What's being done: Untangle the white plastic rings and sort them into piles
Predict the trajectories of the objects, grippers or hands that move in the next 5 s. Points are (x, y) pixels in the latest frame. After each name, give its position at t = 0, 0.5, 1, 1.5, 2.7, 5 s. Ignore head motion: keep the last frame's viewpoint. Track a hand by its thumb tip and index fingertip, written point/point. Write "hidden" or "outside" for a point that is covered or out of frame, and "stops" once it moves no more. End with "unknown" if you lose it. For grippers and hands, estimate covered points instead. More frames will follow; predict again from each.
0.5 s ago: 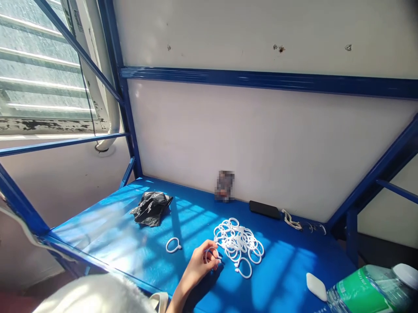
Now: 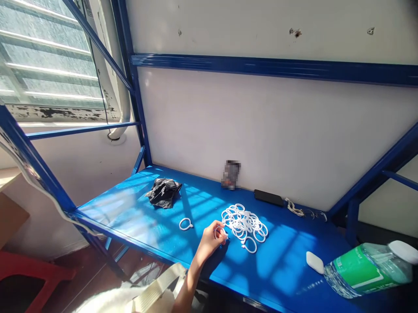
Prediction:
white plastic ring: (221, 233) (214, 238) (202, 246) (203, 248) (203, 251) hidden
left hand: (227, 237)/(224, 229) (225, 239)/(221, 229) (214, 245)/(212, 228) (214, 248)/(213, 230) (214, 252)/(210, 238) (201, 235)/(204, 228)

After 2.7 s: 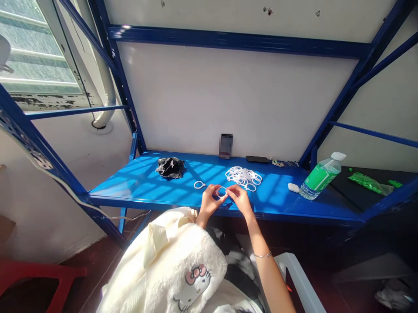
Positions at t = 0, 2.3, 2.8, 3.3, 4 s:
white plastic ring: (221, 191) hidden (198, 190) stops
left hand: (227, 194)/(222, 188) (213, 191)/(214, 186) (213, 191)/(214, 186) (215, 192)/(217, 188) (226, 189)/(229, 186)

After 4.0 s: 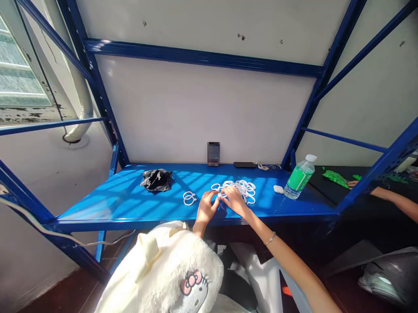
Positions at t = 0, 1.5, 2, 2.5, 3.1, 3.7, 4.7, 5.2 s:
white plastic ring: (219, 196) (210, 196) (209, 195) (211, 197) (215, 198) (213, 198) stops
left hand: (216, 197)/(219, 193) (212, 194)/(213, 196) (213, 195)/(212, 198) (216, 198)/(214, 193) (219, 203)/(216, 193) (219, 202)/(217, 193) (216, 199)/(212, 191) (216, 199)/(212, 191)

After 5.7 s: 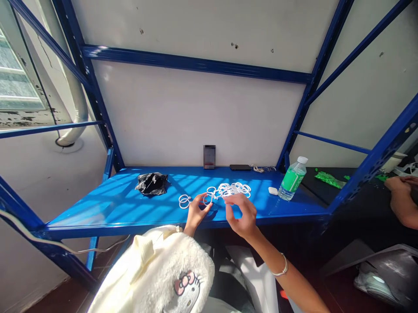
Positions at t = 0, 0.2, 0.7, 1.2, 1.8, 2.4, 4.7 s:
white plastic ring: (208, 200) (209, 200) (211, 204) (211, 205) (211, 202) (212, 203) (194, 199)

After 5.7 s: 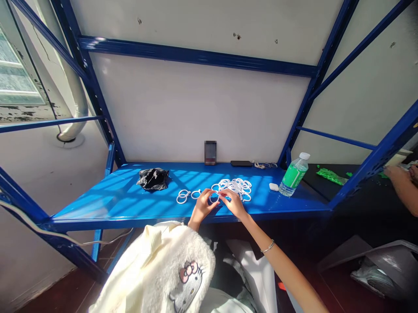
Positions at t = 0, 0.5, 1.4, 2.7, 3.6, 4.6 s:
left hand: (219, 201)/(217, 193) (220, 201)/(217, 194) (219, 201)/(217, 194) (212, 195)/(211, 186) (215, 197)/(213, 188) (217, 198)/(212, 191)

